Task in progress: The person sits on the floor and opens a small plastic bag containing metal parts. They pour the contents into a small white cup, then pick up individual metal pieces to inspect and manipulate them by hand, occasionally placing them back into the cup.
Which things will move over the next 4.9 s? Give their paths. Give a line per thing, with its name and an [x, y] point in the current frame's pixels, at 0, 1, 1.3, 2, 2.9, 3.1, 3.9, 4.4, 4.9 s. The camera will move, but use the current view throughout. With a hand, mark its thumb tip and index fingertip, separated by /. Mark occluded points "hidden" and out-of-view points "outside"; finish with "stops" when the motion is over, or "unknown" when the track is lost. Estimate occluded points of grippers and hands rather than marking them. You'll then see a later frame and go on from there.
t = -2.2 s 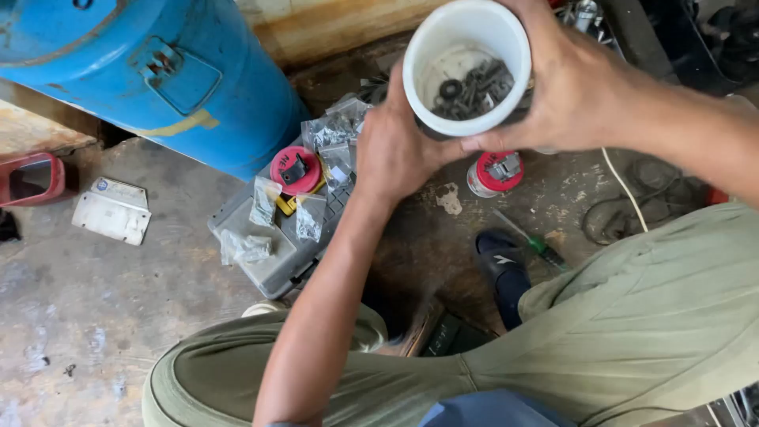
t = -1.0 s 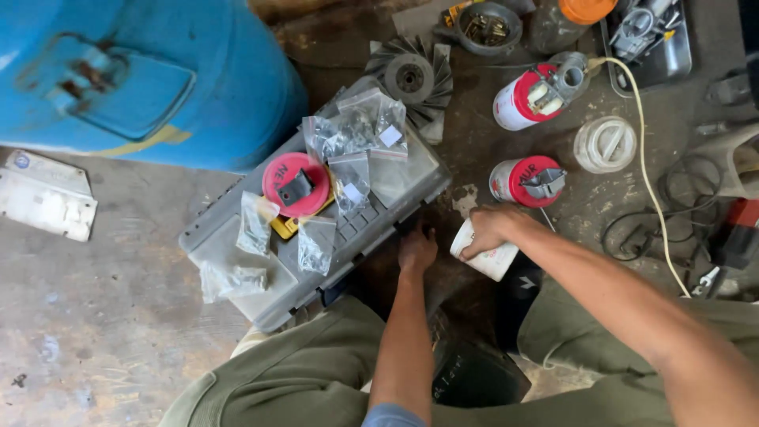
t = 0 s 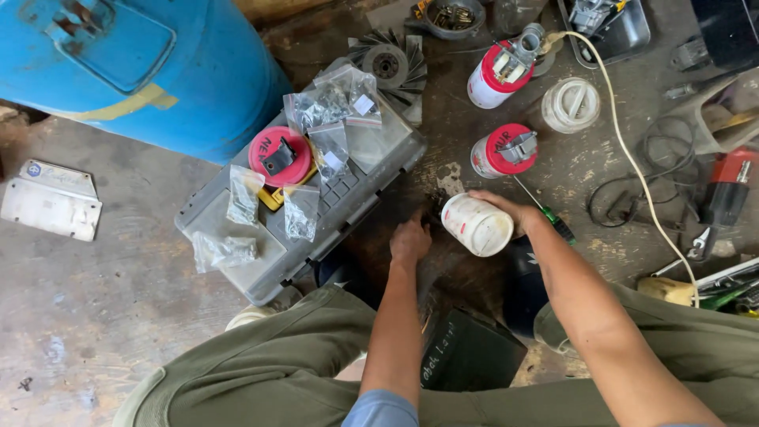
small white plastic cup: [477, 224] [504, 223] [479, 234] [436, 249] [399, 265] [396, 264] [399, 229] [405, 238] [405, 238]
left hand: [428, 227]/[422, 213] [400, 220]/[401, 228] [407, 224]/[403, 236] [374, 190]/[410, 208] [310, 242]/[333, 241] [301, 242]/[326, 241] [375, 246]/[376, 254] [385, 227]/[391, 258] [390, 228]/[391, 254]
right hand: [472, 191]/[465, 212] [508, 184]/[492, 201] [488, 205]/[465, 223] [424, 237]/[440, 193] [403, 267]/[413, 219] [402, 268]/[409, 222] [396, 229]/[400, 221] [400, 244]/[408, 230] [405, 243]/[412, 237]

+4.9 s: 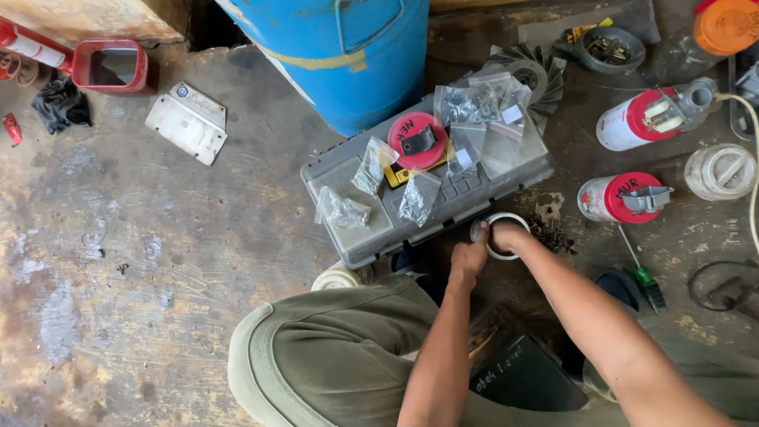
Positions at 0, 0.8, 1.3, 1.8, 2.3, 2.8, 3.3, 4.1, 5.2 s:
left hand: [487, 224]/[471, 250] [490, 226]/[474, 251] [483, 226]/[473, 251] [486, 225]/[474, 250] [487, 223]/[475, 249] [485, 223]/[472, 248] [475, 230]/[470, 249] [476, 236]/[466, 240] [420, 203]/[414, 200]
right hand: [483, 244]/[488, 240] [480, 241]/[488, 243] [481, 245]/[489, 245] [485, 251]/[492, 249] [490, 250]/[495, 247] [499, 247]/[506, 245] [490, 242]/[487, 238] [483, 194]/[483, 204] [421, 191]/[428, 200]

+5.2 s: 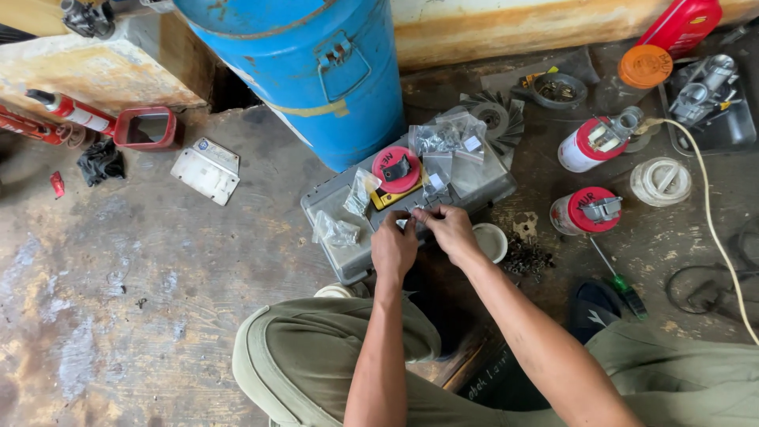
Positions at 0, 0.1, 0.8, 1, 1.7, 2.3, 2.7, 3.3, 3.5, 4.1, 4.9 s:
small clear zip bag of silver screws: [410, 217] [411, 218] [425, 216] [441, 208] [431, 217] [473, 215] [477, 216] [480, 216] [451, 204] [457, 198] [457, 198]
small clear zip bag with white label: [436, 176] [436, 176] [436, 176] [436, 176] [436, 176] [436, 176] [436, 176] [436, 176] [436, 176] [442, 172] [501, 172]
left hand: [410, 220]/[406, 219] [412, 219]/[409, 217] [413, 211]/[417, 216] [387, 214]/[407, 212] [404, 196]/[438, 201] [452, 206]/[450, 209] [447, 199]/[448, 204] [448, 199]/[447, 207] [401, 195]/[403, 206] [370, 202]/[359, 204] [437, 215]/[420, 201]
right hand: [412, 212]/[419, 220] [414, 209]/[422, 221] [434, 213]/[432, 208] [445, 201]/[439, 189] [448, 206]/[437, 201] [490, 178]/[466, 201] [464, 198]/[459, 215] [455, 200]/[448, 218] [463, 200]/[454, 218] [443, 174]/[443, 179] [505, 174]/[517, 195]

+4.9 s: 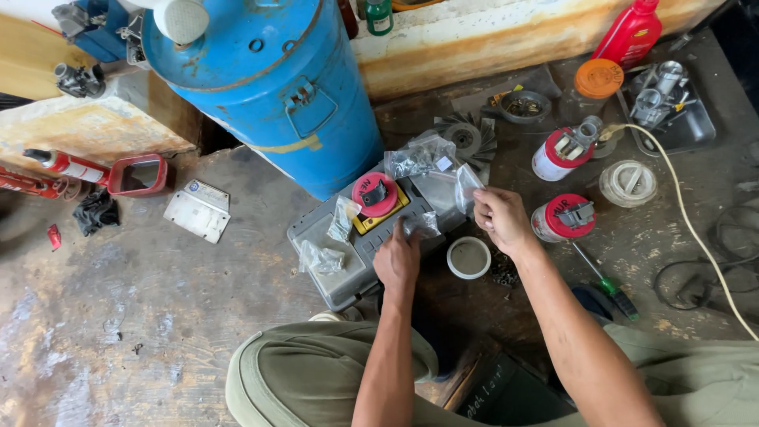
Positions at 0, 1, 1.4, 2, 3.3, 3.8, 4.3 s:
small clear zip bag with white label: [466, 190] [446, 218] [444, 227] [446, 228] [457, 232] [477, 241] [477, 242]
left hand: [418, 234]/[401, 221] [431, 215]/[430, 224] [438, 218]/[440, 224] [440, 224]/[447, 225] [477, 247]/[452, 217] [492, 256]/[469, 232] [492, 253]/[469, 230]
right hand: [474, 190]/[487, 209] [463, 217]/[460, 218] [445, 225]/[445, 222] [449, 226]/[448, 225] [498, 185]/[492, 200] [509, 184]/[493, 205] [507, 185]/[493, 207]

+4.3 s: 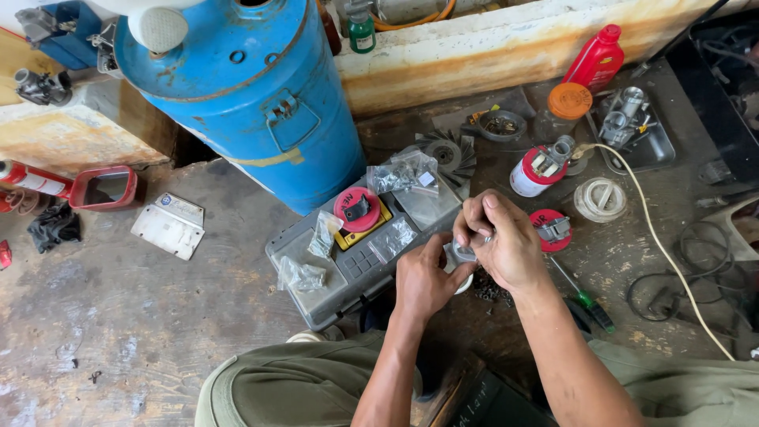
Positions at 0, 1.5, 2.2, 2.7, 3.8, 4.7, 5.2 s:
small clear zip bag with white label: [460, 254] [457, 253] [453, 252] [438, 238] [438, 230] [429, 231] [439, 199]
left hand: [474, 264]/[452, 241] [471, 264]/[450, 241] [472, 260]/[443, 253] [457, 249]/[431, 231] [435, 237]/[431, 231] [420, 228]/[423, 230] [322, 228]/[347, 215]
right hand: [490, 197]/[476, 219] [476, 209]/[455, 225] [481, 209]/[460, 227] [450, 241]/[451, 234] [456, 226]/[452, 220] [440, 226]/[436, 223] [448, 187]/[448, 187]

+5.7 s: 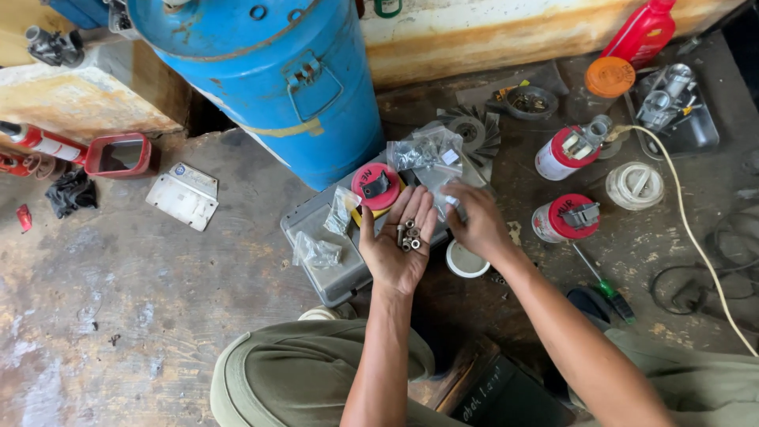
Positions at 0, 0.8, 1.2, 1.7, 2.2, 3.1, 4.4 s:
handful of metal nuts and bolts: [409, 237] [438, 249] [440, 251] [445, 257] [440, 247] [426, 244] hidden
single silver bolt: [400, 235] [426, 243] [429, 243] [451, 237] [451, 254] [445, 242] [476, 228]
left hand: [359, 206]/[408, 188] [373, 209]/[449, 187] [374, 210]/[452, 189] [380, 216]/[449, 197] [369, 215]/[435, 191] [379, 207]/[426, 191] [468, 236]/[468, 232]
right hand: [449, 206]/[440, 191] [453, 241]/[445, 224] [454, 240]/[442, 230] [455, 238]/[454, 225] [455, 262]/[452, 249] [448, 251]/[456, 247] [488, 231]/[484, 221]

